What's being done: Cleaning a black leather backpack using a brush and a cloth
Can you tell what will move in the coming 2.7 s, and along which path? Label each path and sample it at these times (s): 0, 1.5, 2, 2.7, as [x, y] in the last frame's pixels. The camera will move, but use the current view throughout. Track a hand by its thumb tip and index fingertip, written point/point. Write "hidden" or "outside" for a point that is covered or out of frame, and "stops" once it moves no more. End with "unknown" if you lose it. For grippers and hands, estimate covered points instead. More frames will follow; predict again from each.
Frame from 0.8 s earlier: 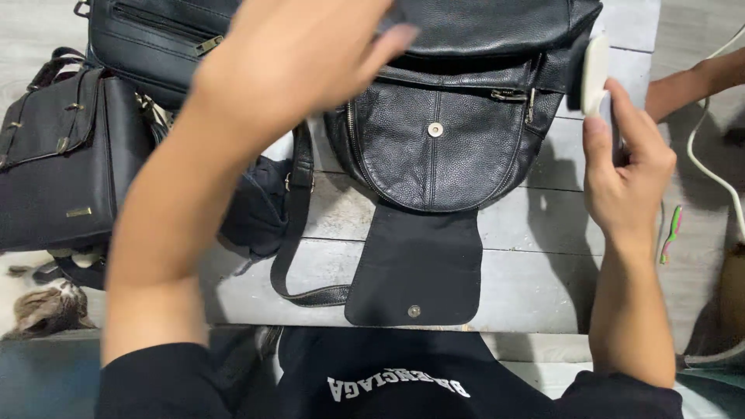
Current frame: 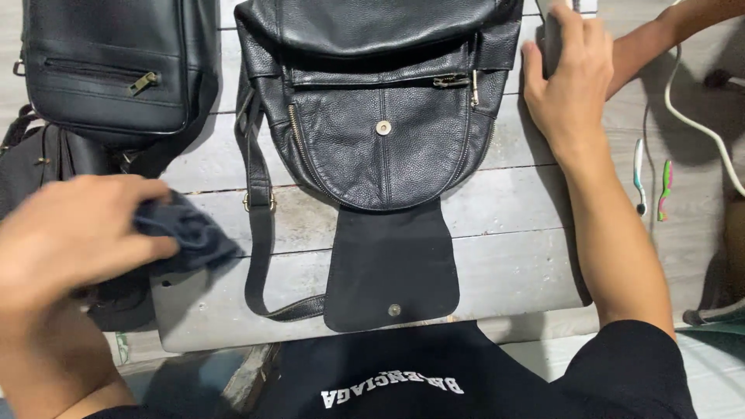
white-handled cleaning brush: [556, 19] hidden [534, 48] [534, 48]
dark blue cloth: [186, 236] [498, 45] [491, 142] [472, 166]
left hand: [169, 248]/[164, 224] [448, 10]/[430, 10] [448, 12]/[428, 18] [454, 16]/[429, 30]
right hand: [530, 44]/[552, 13] [510, 73]/[503, 23] [508, 160]/[488, 114] [494, 189]/[477, 144]

